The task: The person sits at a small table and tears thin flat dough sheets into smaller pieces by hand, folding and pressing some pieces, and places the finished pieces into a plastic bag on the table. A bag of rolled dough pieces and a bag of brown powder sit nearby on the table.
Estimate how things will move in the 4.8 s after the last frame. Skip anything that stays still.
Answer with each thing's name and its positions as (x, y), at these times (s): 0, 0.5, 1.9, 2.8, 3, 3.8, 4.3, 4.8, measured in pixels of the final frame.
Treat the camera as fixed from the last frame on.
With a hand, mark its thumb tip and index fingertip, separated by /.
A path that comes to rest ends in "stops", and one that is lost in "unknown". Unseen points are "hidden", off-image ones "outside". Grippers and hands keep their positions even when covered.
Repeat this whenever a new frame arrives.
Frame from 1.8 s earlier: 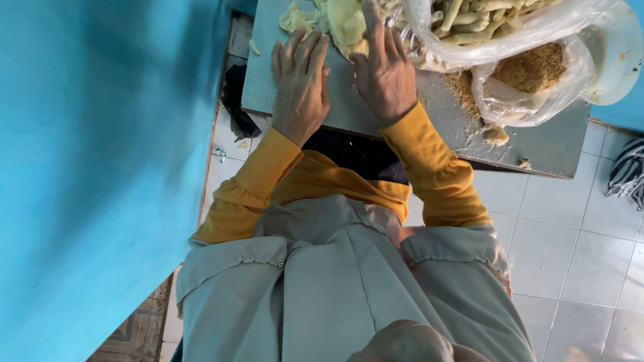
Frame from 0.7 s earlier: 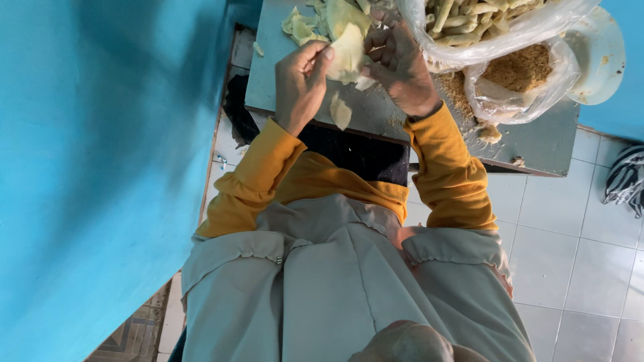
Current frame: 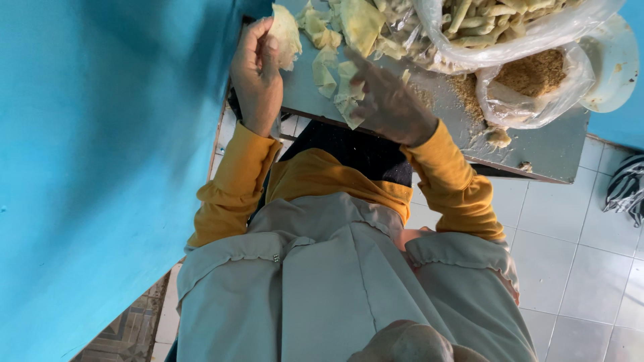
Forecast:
torn pale dough sheet: (285, 36) (308, 57) hidden hidden hidden hidden hidden hidden
stack of thin yellow dough sheets: (360, 23) (361, 11) outside (375, 4) (374, 34) (360, 108) (389, 100) (476, 92)
left hand: (272, 39)/(273, 23) (321, 59)/(309, 28) outside outside (340, 15)/outside (357, 96)/(366, 74) (355, 124)/(357, 92) (323, 117)/(329, 91)
right hand: (356, 107)/(354, 52) (355, 45)/(344, 11) outside (377, 22)/outside (374, 46)/outside (369, 114)/(384, 96) (366, 117)/(383, 102) (475, 99)/(476, 86)

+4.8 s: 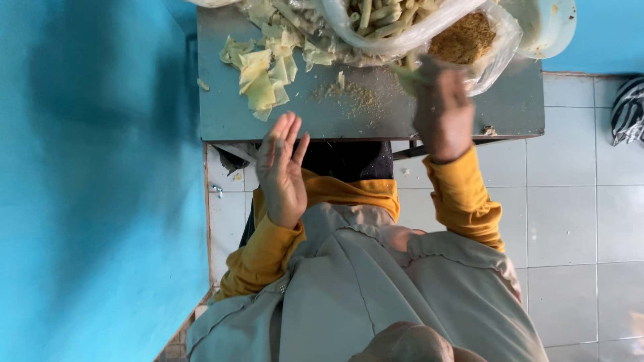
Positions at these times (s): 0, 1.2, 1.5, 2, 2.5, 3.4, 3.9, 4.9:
stack of thin yellow dough sheets: (411, 78) (354, 131) (346, 132) (345, 134) (362, 133) (350, 136) (349, 136) (349, 142)
left hand: (279, 142)/(280, 115) (348, 152)/(341, 118) (327, 139)/(324, 109) (344, 152)/(338, 122) (343, 149)/(323, 123) (347, 149)/(345, 128) (346, 147)/(346, 129) (354, 154)/(346, 134)
right hand: (422, 82)/(415, 71) (382, 130)/(401, 83) (380, 140)/(397, 108) (362, 146)/(370, 118) (369, 146)/(380, 113) (367, 150)/(378, 117) (362, 151)/(374, 117) (366, 151)/(374, 120)

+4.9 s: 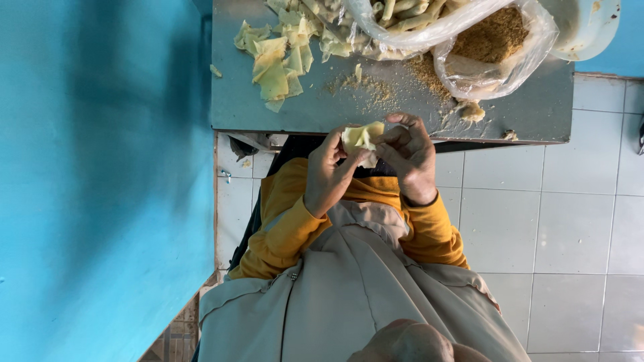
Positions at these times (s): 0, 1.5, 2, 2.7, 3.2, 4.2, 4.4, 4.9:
stack of thin yellow dough sheets: (363, 139) (293, 72) stops
thin triangular dough wrapper: hidden (363, 105) (372, 122) stops
left hand: (367, 151)/(361, 130) (356, 135)/(351, 116) (353, 140)/(351, 133) (350, 139)/(350, 131) (348, 140)/(352, 132) (352, 138)/(355, 131) stops
right hand: (379, 148)/(391, 117) (373, 123)/(379, 93) (481, 152)/(469, 122) (490, 152)/(478, 120) (418, 123)/(393, 119) (394, 109)/(384, 105) (389, 118)/(367, 100) (484, 58)/(470, 58)

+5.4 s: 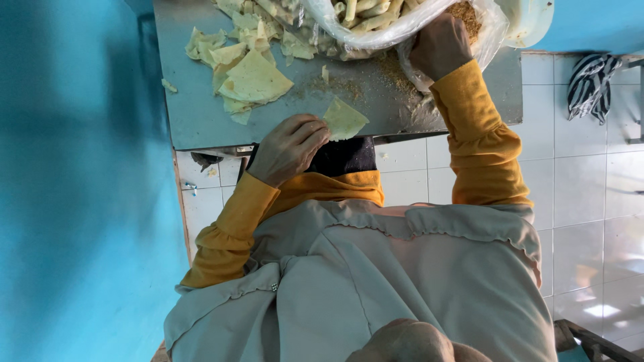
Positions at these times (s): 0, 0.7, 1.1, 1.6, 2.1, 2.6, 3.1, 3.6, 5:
thin triangular dough wrapper: (344, 120) (335, 114) (340, 117) (339, 115) (338, 117) (335, 109) (334, 112) (335, 104) (329, 103)
left hand: (322, 139)/(324, 132) (322, 138)/(322, 133) (319, 135)/(319, 134) (322, 143)/(327, 130) (328, 141)/(332, 131) (329, 128)/(333, 118) (330, 117)/(327, 112) (323, 121)/(324, 115) (274, 97)/(254, 62)
right hand: (406, 31)/(406, 18) (337, 126)/(335, 123) (365, 131)/(359, 127) (357, 141)/(350, 135) (354, 136)/(351, 121) (349, 116)/(346, 80) (343, 114)/(336, 75) (351, 117)/(348, 95) (345, 108)/(342, 73)

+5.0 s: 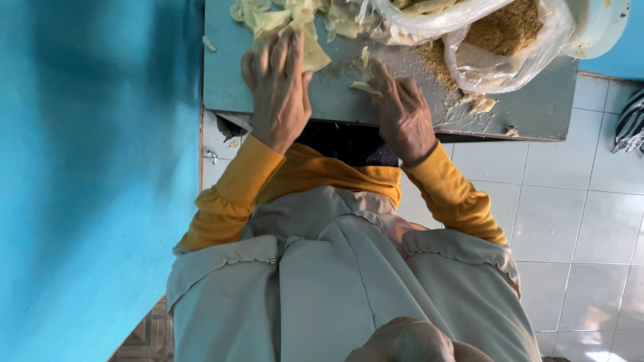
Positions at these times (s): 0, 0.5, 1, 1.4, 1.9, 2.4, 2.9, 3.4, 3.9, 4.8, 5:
stack of thin yellow dough sheets: (307, 50) (297, 49) (293, 46) (300, 44) (286, 51) stops
thin triangular dough wrapper: hidden hidden (300, 31) (354, 21) (361, 85) (350, 91) (332, 98) (361, 93) (365, 97) (368, 102) (369, 100)
thin pale dough wrapper: hidden hidden hidden hidden hidden (397, 87) (396, 96) (420, 100) (364, 66) (304, 65) (304, 65)
left hand: (309, 75)/(296, 34) (278, 69)/(276, 26) (298, 53)/(271, 14) (296, 50)/(278, 18) (351, 84)/(356, 68) (339, 89)/(347, 86) (325, 103)/(327, 88) (349, 103)/(339, 70) (347, 127)/(359, 111) stops
right hand: (379, 96)/(383, 57) (412, 11)/outside (319, 40)/(316, 13) (390, 29)/outside (369, 107)/(376, 86) (412, 93)/(423, 63) (411, 96)/(412, 59) (441, 98)/(450, 69) (387, 62)/(383, 42) (477, 136)/(462, 110) (479, 138)/(458, 123)

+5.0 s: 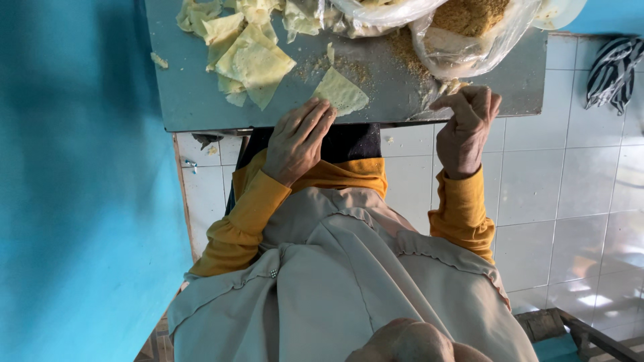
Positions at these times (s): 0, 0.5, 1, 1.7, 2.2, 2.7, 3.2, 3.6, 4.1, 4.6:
thin triangular dough wrapper: (340, 94) (342, 101) (343, 99) (345, 106) stops
left hand: (322, 128)/(332, 108) (327, 130)/(335, 114) (330, 110)/(322, 104) (337, 126)/(326, 108) (327, 123)/(325, 115) stops
right hand: (457, 119)/(434, 105) (354, 92)/(342, 76) (376, 90)/(347, 66) (457, 119)/(436, 88) (449, 121)/(424, 97) (397, 94)/(363, 87) (367, 98)/(341, 77) (372, 110)/(348, 105) (385, 118)/(360, 112) outside

